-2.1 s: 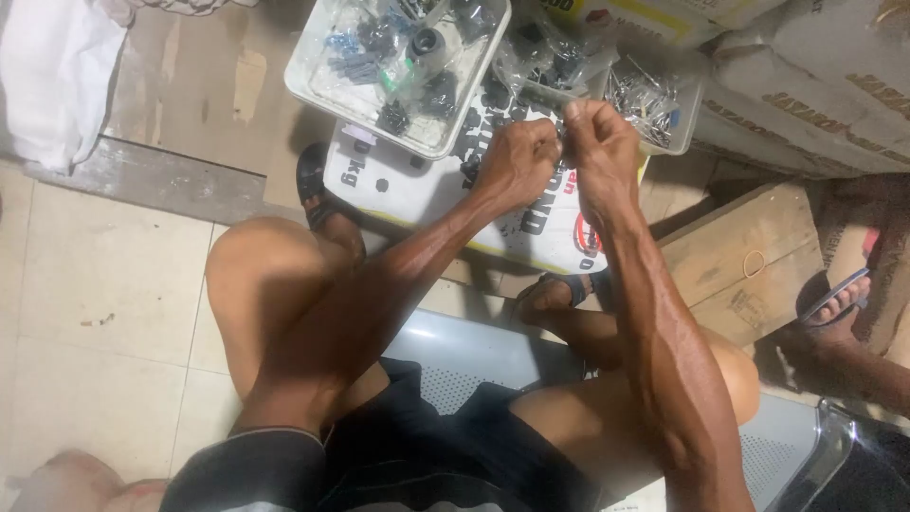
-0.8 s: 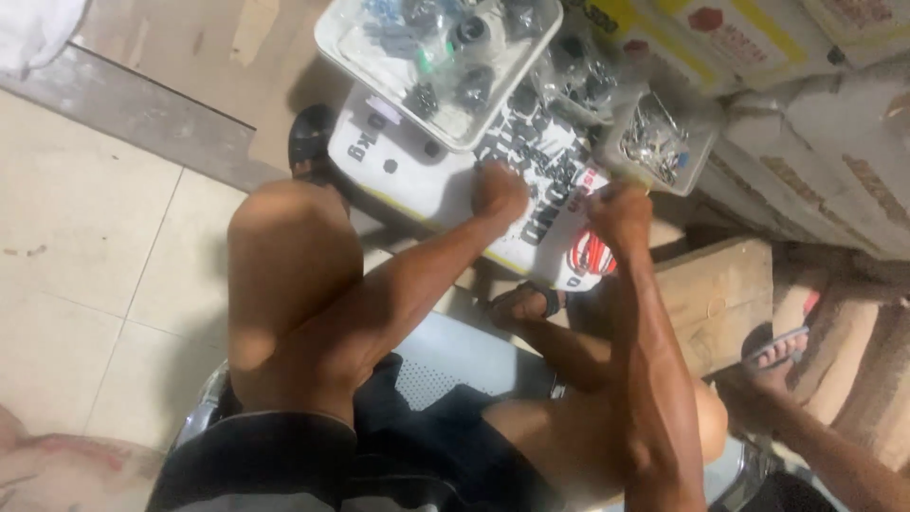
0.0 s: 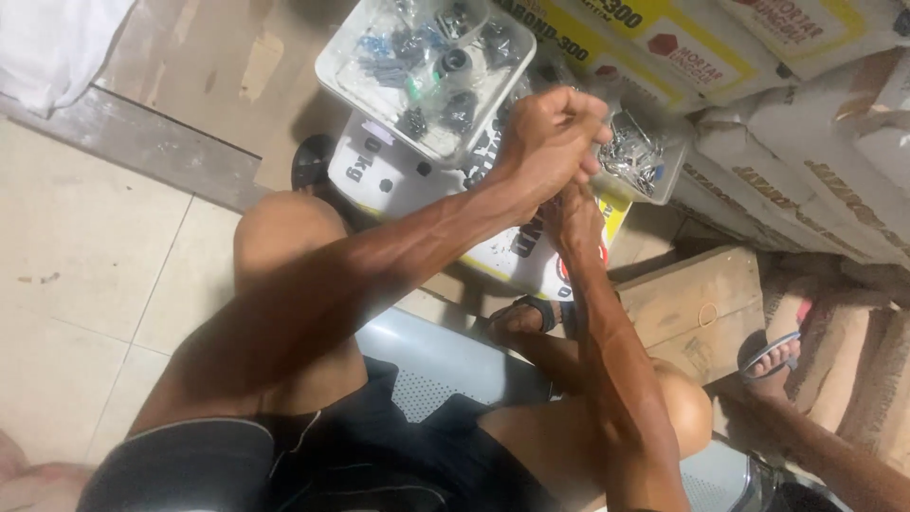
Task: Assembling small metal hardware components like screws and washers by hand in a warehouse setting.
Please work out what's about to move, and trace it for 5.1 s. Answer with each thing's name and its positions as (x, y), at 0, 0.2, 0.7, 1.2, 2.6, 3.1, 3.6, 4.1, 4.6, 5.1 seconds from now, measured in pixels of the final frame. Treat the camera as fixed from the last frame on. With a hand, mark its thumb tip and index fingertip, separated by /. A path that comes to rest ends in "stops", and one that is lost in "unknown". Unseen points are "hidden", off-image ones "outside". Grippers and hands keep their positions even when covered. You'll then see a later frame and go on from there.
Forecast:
small metal screw: hidden hidden hidden hidden hidden (573, 167) (576, 152) (593, 160) (599, 178) hidden
left hand: (598, 122)/(606, 116) (558, 129)/(562, 129) (559, 151)/(566, 163) (571, 160)/(576, 170) (526, 249)/(518, 228) (540, 222)/(540, 214) (563, 167)/(573, 180) (576, 159)/(569, 166) (533, 172)/(534, 175) (509, 176)/(505, 177)
right hand: (559, 198)/(559, 187) (553, 201)/(561, 195) (592, 167)/(587, 150) (593, 166)/(592, 162) (550, 192)/(549, 182) (579, 170)/(576, 160) (581, 151)/(581, 156) (580, 162)/(591, 152) (605, 180)/(603, 180) (578, 218)/(574, 210)

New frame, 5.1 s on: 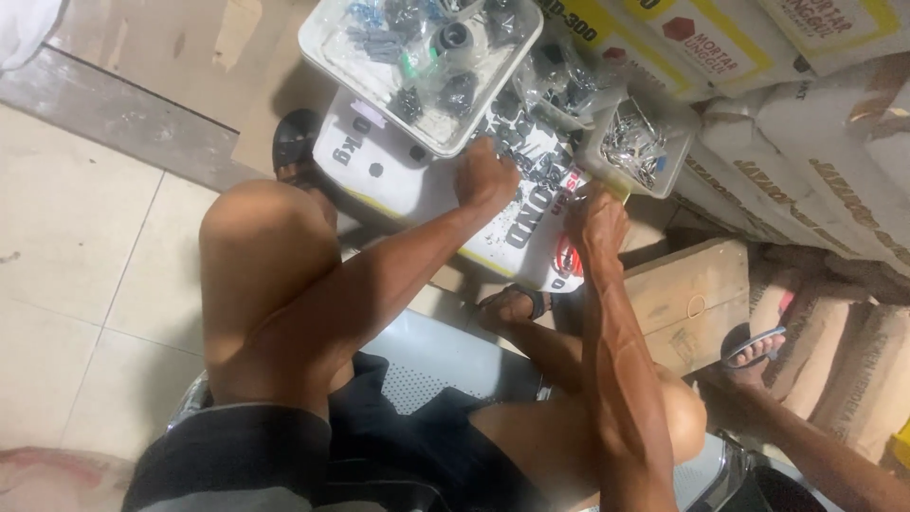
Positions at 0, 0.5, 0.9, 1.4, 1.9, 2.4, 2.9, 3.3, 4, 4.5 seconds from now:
small metal screw: hidden hidden (577, 179) (592, 153) (592, 148) (609, 140) (601, 149) (605, 154) hidden hidden
left hand: (509, 162)/(503, 163) (518, 168)/(514, 169) (550, 178)/(562, 151) (572, 169)/(574, 179) (573, 168)/(577, 178) (579, 154)/(583, 163) (575, 162)/(581, 169) (592, 153)/(593, 153) (505, 167)/(506, 173) (534, 179)/(524, 177)
right hand: (575, 207)/(571, 198) (557, 198)/(561, 189) (582, 186)/(578, 182) (602, 141)/(599, 134) (585, 151)/(592, 152) (608, 134)/(603, 142) (595, 150)/(594, 149) (612, 161)/(616, 157) (586, 190)/(585, 189) (573, 181)/(574, 173)

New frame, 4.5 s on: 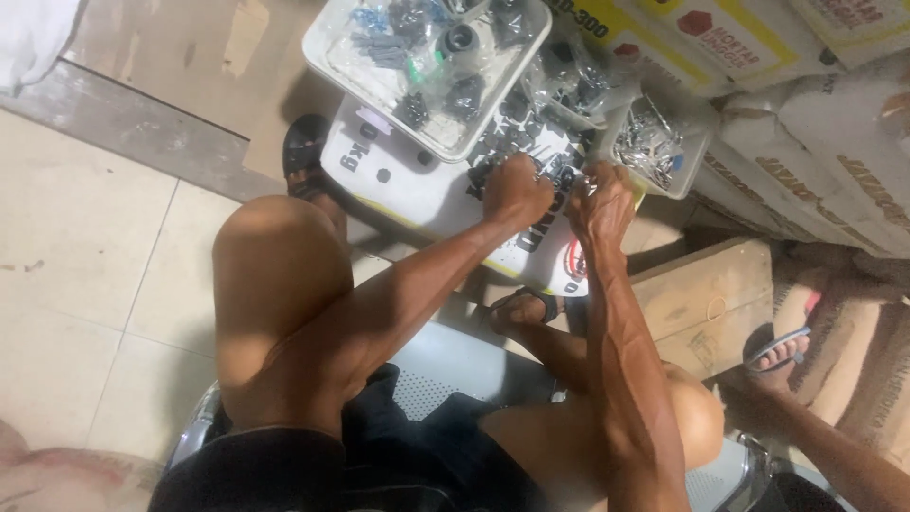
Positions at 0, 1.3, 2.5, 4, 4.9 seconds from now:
small metal screw: hidden (651, 142) (593, 190) (620, 173) (624, 156)
left hand: (543, 183)/(532, 180) (619, 164)/(622, 176) (563, 155)/(573, 146) (579, 181)/(598, 171) (590, 165)/(595, 179)
right hand: (584, 182)/(585, 174) (655, 144)/(654, 135) (583, 200)/(598, 194) (630, 174)/(627, 166) (607, 161)/(614, 165)

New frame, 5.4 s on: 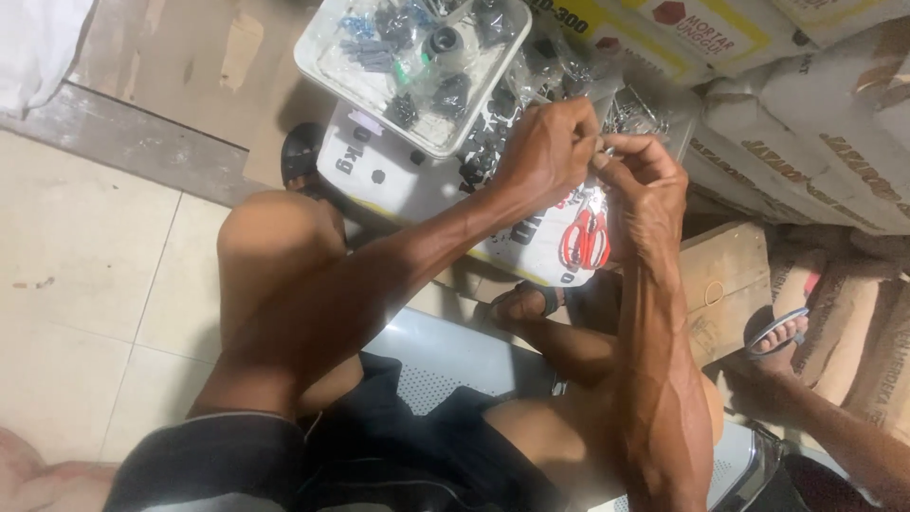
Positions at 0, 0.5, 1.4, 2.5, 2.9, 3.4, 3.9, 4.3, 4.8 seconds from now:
left hand: (587, 137)/(591, 147) (505, 157)/(508, 151) (541, 151)/(540, 149) (575, 145)/(578, 155) (583, 132)/(588, 138) (509, 151)/(510, 151) (576, 127)/(574, 131) (582, 135)/(573, 139) (592, 147)/(600, 164)
right hand: (593, 157)/(608, 145) (583, 190)/(582, 179) (550, 193)/(556, 185) (598, 150)/(592, 137) (595, 148)/(595, 132) (582, 189)/(580, 181) (569, 185)/(568, 176) (538, 168)/(535, 162) (654, 150)/(649, 129)

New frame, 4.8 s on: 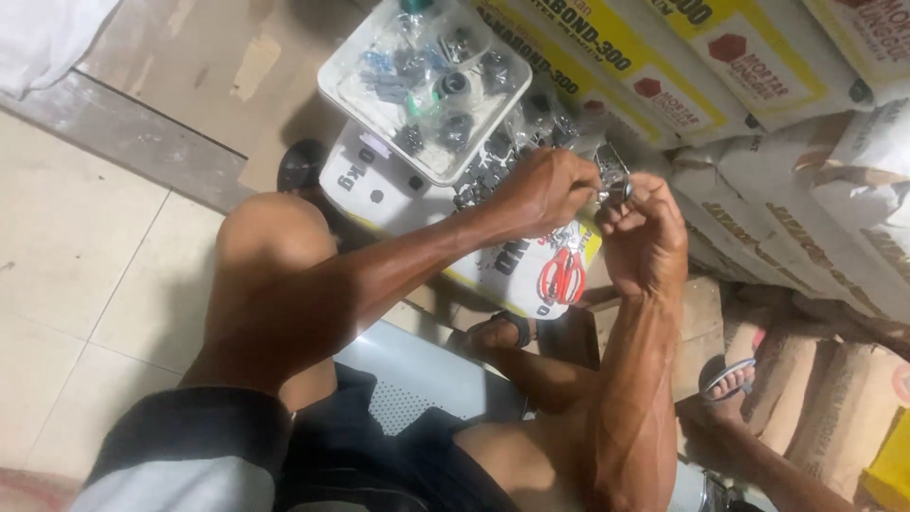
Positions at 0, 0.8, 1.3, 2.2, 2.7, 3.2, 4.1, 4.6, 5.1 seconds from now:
small metal screw: (623, 191) (594, 181) (575, 206) hidden hidden hidden hidden hidden hidden
small metal screw: hidden hidden hidden hidden (585, 187) (639, 170) (587, 182) (586, 188) hidden
left hand: (581, 187)/(587, 203) (576, 180)/(580, 177) (527, 180)/(529, 183) (581, 155)/(580, 164) (567, 190)/(584, 188) (599, 180)/(606, 196) (574, 170)/(580, 181) (576, 177)/(574, 186) (507, 194)/(509, 184)
right hand: (634, 196)/(630, 178) (597, 184)/(603, 182) (572, 208)/(578, 198) (528, 198)/(528, 190) (586, 195)/(594, 182) (648, 176)/(644, 164) (596, 190)/(600, 180) (584, 187)/(592, 185) (554, 239)/(557, 225)

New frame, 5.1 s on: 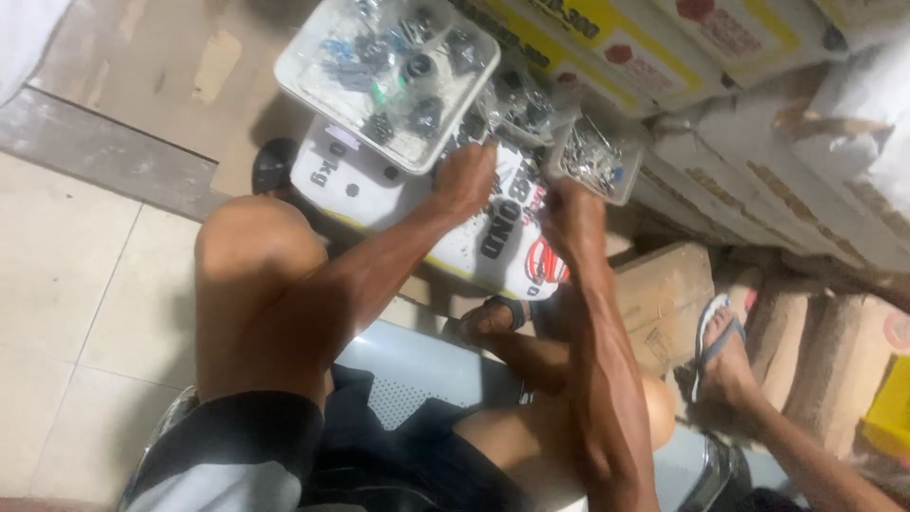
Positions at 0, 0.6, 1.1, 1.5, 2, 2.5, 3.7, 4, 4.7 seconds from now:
small metal screw: hidden hidden hidden (573, 143) (561, 153) (552, 156) hidden hidden hidden
left hand: (484, 175)/(485, 164) (510, 163)/(503, 164) (515, 166)/(517, 164) (539, 151)/(544, 158) (544, 163)/(543, 170) (532, 162)/(531, 173) (497, 161)/(494, 164) (565, 155)/(572, 152) (583, 178)/(594, 187)
right hand: (536, 217)/(537, 203) (493, 206)/(504, 188) (526, 190)/(520, 178) (580, 145)/(579, 139) (568, 148)/(567, 152) (561, 162)/(566, 157) (529, 203)/(523, 205) (497, 190)/(506, 186) (633, 169)/(630, 154)

